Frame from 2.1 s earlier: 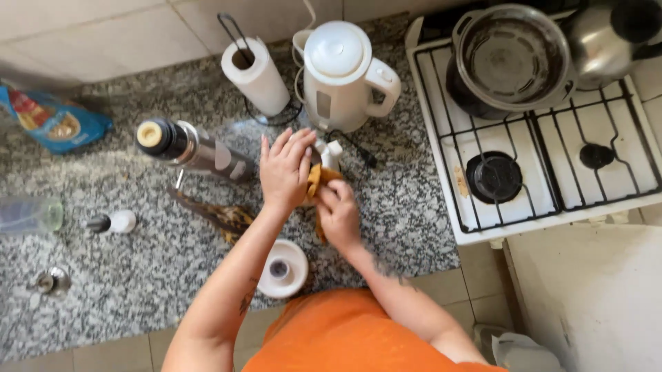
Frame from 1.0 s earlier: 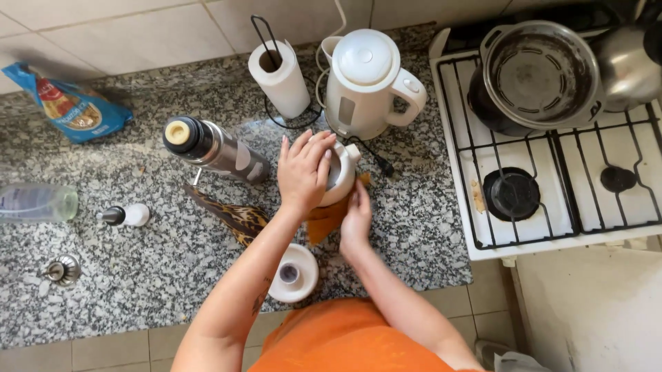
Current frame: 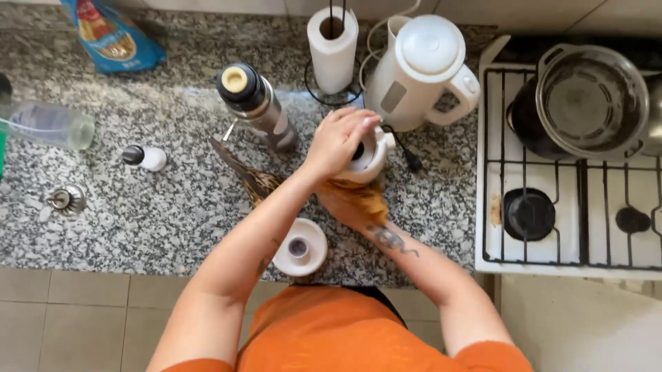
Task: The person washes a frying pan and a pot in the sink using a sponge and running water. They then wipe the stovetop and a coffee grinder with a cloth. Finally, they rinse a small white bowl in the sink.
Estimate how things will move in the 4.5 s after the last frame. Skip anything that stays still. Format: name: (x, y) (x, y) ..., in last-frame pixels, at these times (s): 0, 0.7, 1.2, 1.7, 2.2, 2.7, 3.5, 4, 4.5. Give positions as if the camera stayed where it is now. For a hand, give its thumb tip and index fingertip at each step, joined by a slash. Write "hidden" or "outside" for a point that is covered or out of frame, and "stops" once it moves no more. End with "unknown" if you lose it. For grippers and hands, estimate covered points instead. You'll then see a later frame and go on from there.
orange cloth: (360, 198) (438, 231) (374, 162) (356, 151) (403, 245) (458, 218) (363, 167) (446, 205) (497, 249)
white blender base: (358, 158) (364, 185) (362, 201) (357, 184) (365, 188) (366, 200) (354, 201) (369, 211) (397, 226)
black power cord with plug: (408, 155) (408, 155) (408, 155) (408, 155) (408, 155) (408, 155) (421, 150) (416, 190) (471, 214)
left hand: (368, 120)/(379, 119) (396, 146)/(396, 164) (379, 220)/(332, 168) (368, 223)/(325, 166) (369, 219)/(331, 153) (358, 233)/(378, 169) (397, 203)/(380, 179) (384, 191)/(379, 186) (436, 212)/(431, 205)
right hand: (319, 183)/(317, 174) (455, 216)/(463, 207) (360, 177)/(347, 172) (353, 137)/(343, 146) (415, 221)/(409, 211) (482, 199)/(477, 191) (368, 174)/(362, 167) (441, 187)/(443, 182) (503, 228)/(508, 219)

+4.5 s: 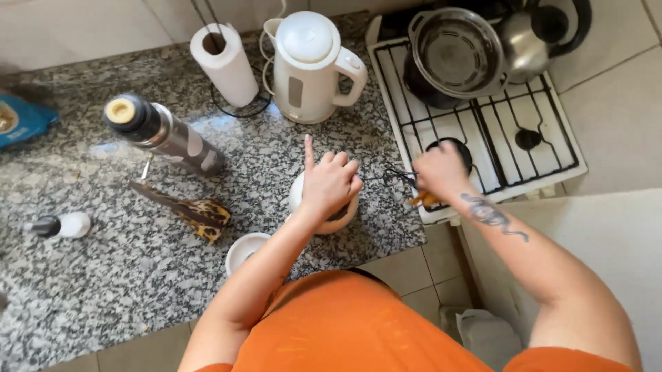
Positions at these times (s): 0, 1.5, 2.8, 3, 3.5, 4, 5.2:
orange cloth: (424, 197) (561, 187) (367, 179) (377, 193) (357, 256) (356, 173) (352, 238)
white blender base: (324, 203) (326, 207) (326, 207) (331, 208) (337, 200) stops
black power cord with plug: (398, 177) (470, 245) (291, 164) (301, 163) (319, 150) (319, 146) (277, 180)
left hand: (354, 179)/(349, 175) (437, 267)/(434, 268) (294, 182)/(288, 188) (311, 178)/(296, 180) (333, 172)/(322, 169) (329, 173)/(319, 171) (311, 183)/(309, 181)
right hand: (422, 178)/(424, 168) (582, 197)/(557, 181) (357, 157)/(356, 166) (377, 161)/(373, 163) (366, 249)/(355, 240) (361, 163)/(344, 158) (368, 196)/(354, 190)

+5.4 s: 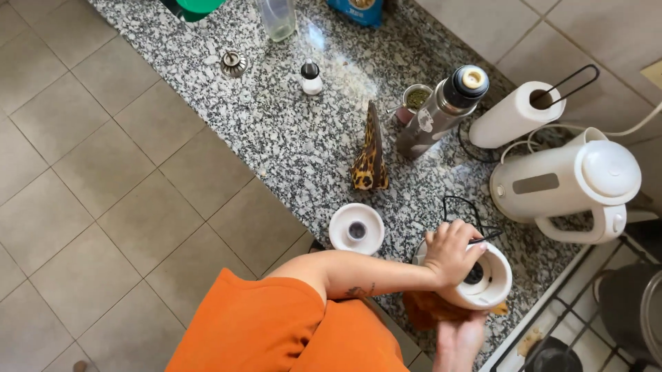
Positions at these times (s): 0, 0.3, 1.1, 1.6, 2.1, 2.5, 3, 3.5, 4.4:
orange cloth: (434, 309) (465, 354) (468, 352) (346, 217) hidden hidden hidden hidden hidden
round white lid: (357, 229) (357, 229) (341, 214) (227, 170) (62, 133) (48, 16) outside outside outside
black power cord with plug: (465, 215) (471, 213) (451, 229) hidden hidden hidden hidden hidden hidden
left hand: (484, 246)/(476, 242) (466, 225)/(461, 233) (341, 212)/(346, 208) (182, 156)/(207, 151) outside/(50, 118) outside outside outside outside
right hand: (476, 297)/(472, 277) (490, 362)/(482, 342) (501, 353)/(498, 318) (362, 222)/(388, 211) (112, 133)/(114, 133) outside outside outside outside

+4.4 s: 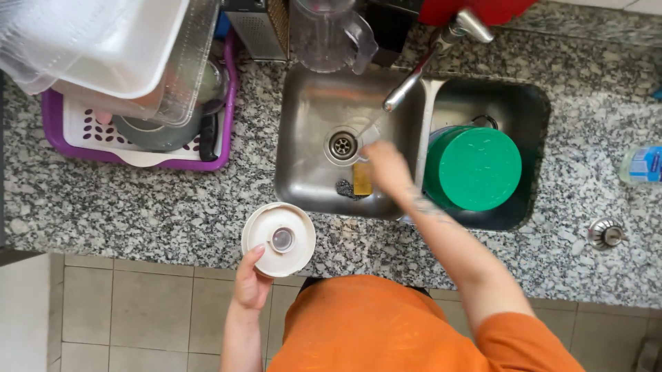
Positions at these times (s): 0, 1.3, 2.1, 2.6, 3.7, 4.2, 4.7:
round white lid: (279, 240) (357, 129) (367, 135) (365, 132) (327, 118) (343, 121) (358, 116)
yellow sponge: (362, 179) (362, 179) (362, 179) (362, 179) hidden (369, 145) (381, 96)
steel wool scourer: (344, 188) hidden hidden hidden (348, 155) stops
left hand: (262, 245)/(269, 223) (344, 109)/(361, 115) (348, 113)/(367, 115) (336, 111)/(358, 113) (339, 142)/(334, 134) (333, 130)/(329, 108) (348, 110)/(354, 105)
right hand: (365, 167)/(367, 154) (355, 120)/(355, 115) (380, 118)/(381, 117) (386, 130)/(390, 121) (348, 167)/(352, 150) (368, 144)/(372, 134) (377, 96)/(382, 90)

